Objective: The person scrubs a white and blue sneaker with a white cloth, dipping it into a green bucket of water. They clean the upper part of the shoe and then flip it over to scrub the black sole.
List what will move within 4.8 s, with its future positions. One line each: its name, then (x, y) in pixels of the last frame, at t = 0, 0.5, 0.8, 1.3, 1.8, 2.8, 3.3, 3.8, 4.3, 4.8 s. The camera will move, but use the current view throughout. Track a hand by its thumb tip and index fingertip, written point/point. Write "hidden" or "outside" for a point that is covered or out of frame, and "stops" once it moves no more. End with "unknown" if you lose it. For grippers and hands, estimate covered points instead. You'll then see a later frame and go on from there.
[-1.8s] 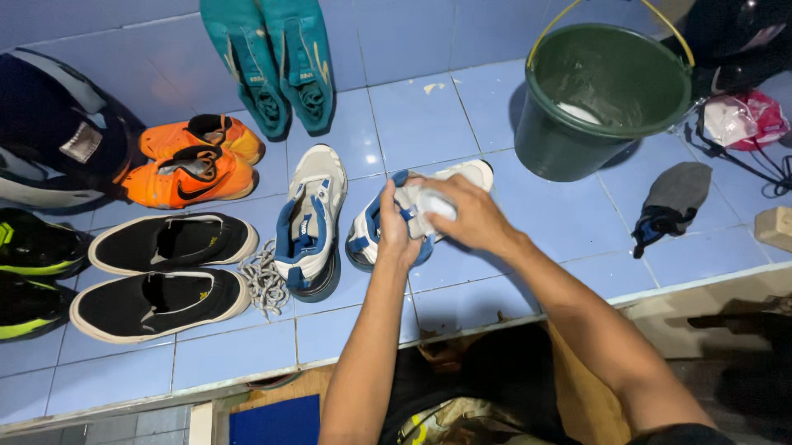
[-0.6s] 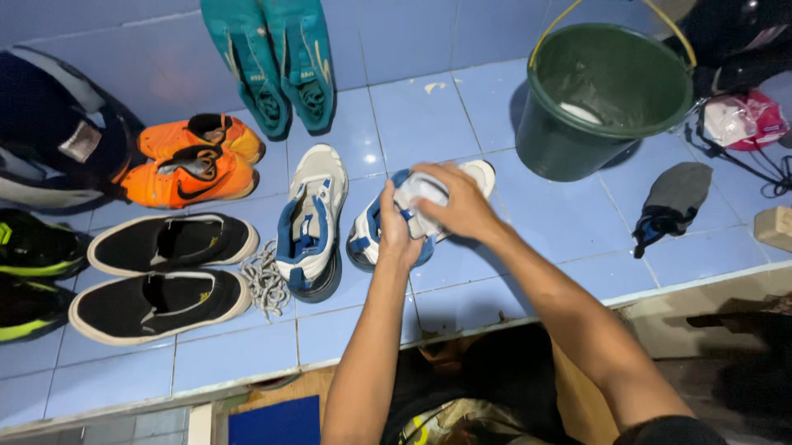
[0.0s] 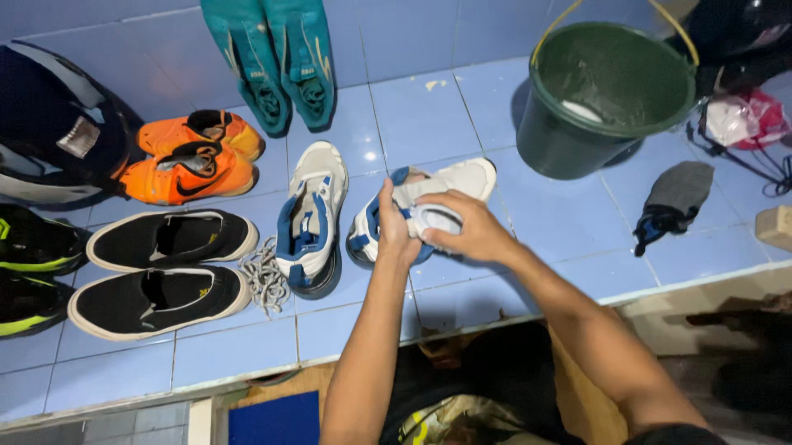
small white scrubbing cloth: (437, 221) (450, 216) (446, 220) (471, 195) (470, 200) (447, 222) (436, 226) (455, 206) (427, 228) (443, 201)
left hand: (387, 178)/(417, 175) (390, 176)/(421, 175) (389, 178)/(419, 176) (427, 184)/(409, 167) (415, 252)/(404, 235) (403, 242)/(391, 232) (404, 229)/(390, 230) stops
right hand: (422, 234)/(415, 198) (440, 229)/(435, 194) (439, 233)/(431, 198) (461, 206)/(463, 173) (462, 212)/(461, 179) (436, 235)/(431, 200) (424, 241)/(421, 204) (447, 218)/(443, 188) (415, 242)/(413, 207) (434, 210)/(435, 178)

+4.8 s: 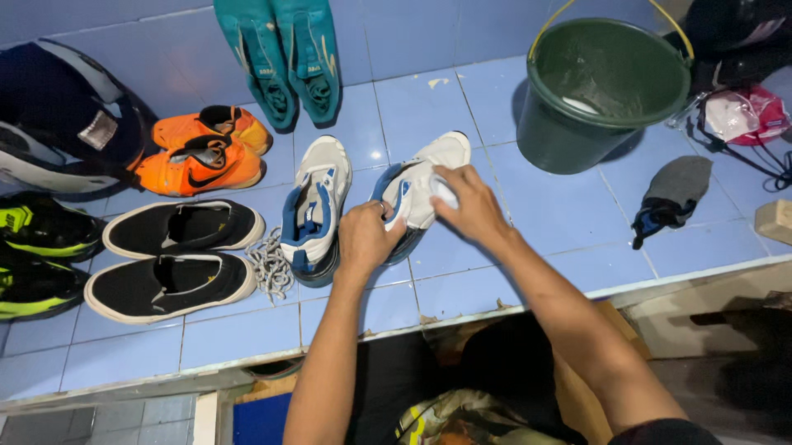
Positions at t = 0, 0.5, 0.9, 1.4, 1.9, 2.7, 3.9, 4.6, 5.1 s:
small white scrubbing cloth: (443, 193) (426, 214) (427, 218) (444, 204) (452, 199) (452, 195) (581, 81) (586, 57) (591, 36)
left hand: (405, 220)/(389, 222) (405, 222)/(389, 221) (404, 222)/(390, 221) (406, 221)/(390, 223) (406, 221)/(391, 222) (405, 221)/(391, 221) (403, 219)/(391, 219) (404, 224)/(391, 226) (390, 213)/(385, 221)
right hand: (434, 201)/(435, 170) (413, 225)/(411, 191) (414, 233)/(411, 197) (436, 216)/(431, 185) (444, 209)/(445, 179) (445, 203)/(446, 174) (580, 99)/(583, 66) (575, 130)/(562, 119) (581, 60)/(593, 1)

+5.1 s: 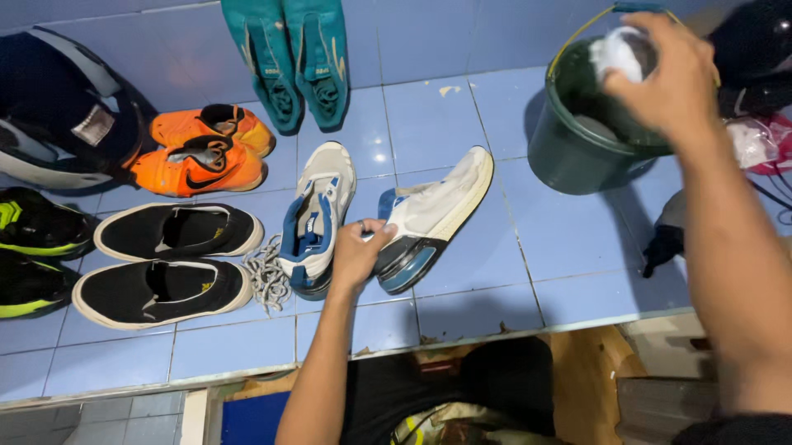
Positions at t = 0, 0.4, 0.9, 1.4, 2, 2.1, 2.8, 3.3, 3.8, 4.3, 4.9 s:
small white scrubbing cloth: (618, 56) (485, 218) (469, 208) (463, 210) (476, 179) (462, 195) (475, 178) (471, 175) (426, 211) (435, 213) (470, 193)
left hand: (394, 226)/(389, 234) (399, 238)/(389, 232) (391, 227)/(385, 234) (430, 280)/(423, 228) (404, 267)/(373, 207) (420, 277)/(378, 210) (417, 265)/(375, 205) stops
right hand: (605, 80)/(622, 19) (476, 232)/(471, 196) (459, 221)/(454, 187) (448, 222)/(448, 187) (463, 193)/(470, 154) (455, 208)/(453, 172) (471, 188)/(471, 159) (460, 182)/(465, 156) (414, 223)/(413, 192) (420, 224)/(420, 195) (460, 201)/(464, 174)

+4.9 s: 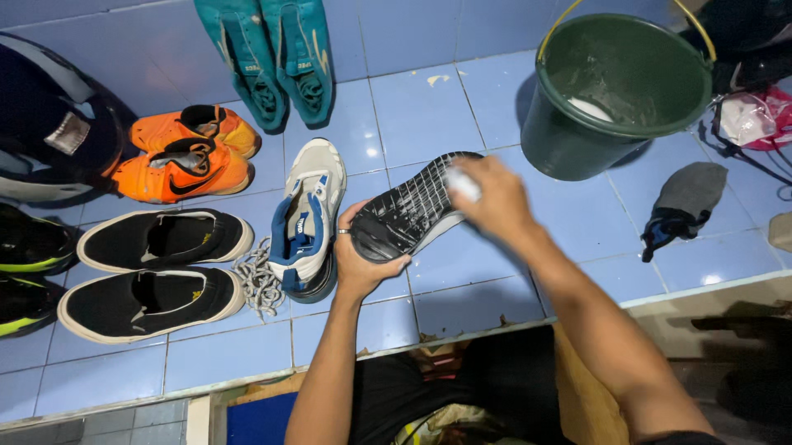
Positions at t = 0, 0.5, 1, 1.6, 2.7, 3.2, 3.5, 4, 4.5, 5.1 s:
small white scrubbing cloth: (462, 184) (455, 221) hidden hidden (443, 176) (419, 203) (403, 221) (395, 213) (396, 196) (379, 221)
right hand: (452, 193)/(455, 164) (445, 236)/(438, 205) (592, 114)/(569, 92) (606, 116)/(564, 106) (431, 184)/(435, 155) (410, 215)/(410, 182) (391, 233)/(383, 202) (384, 224)/(376, 192) (384, 204)/(379, 176) (370, 229)/(360, 200)

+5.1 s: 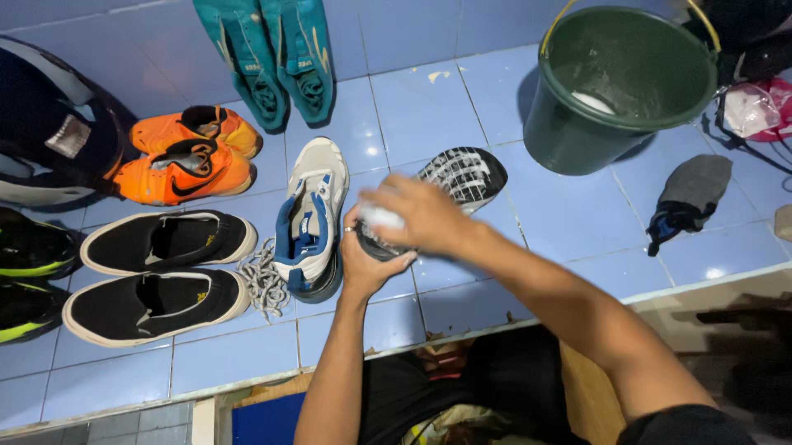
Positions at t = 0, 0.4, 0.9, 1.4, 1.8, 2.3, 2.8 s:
small white scrubbing cloth: (381, 219) (376, 244) (384, 241) (421, 221) (418, 237) (448, 195) (454, 204)
right hand: (373, 228)/(362, 198) (371, 264)/(355, 239) (378, 264)/(365, 238) (412, 236)/(402, 206) (409, 258)/(397, 229) (436, 206)/(434, 175) (444, 216)/(437, 185)

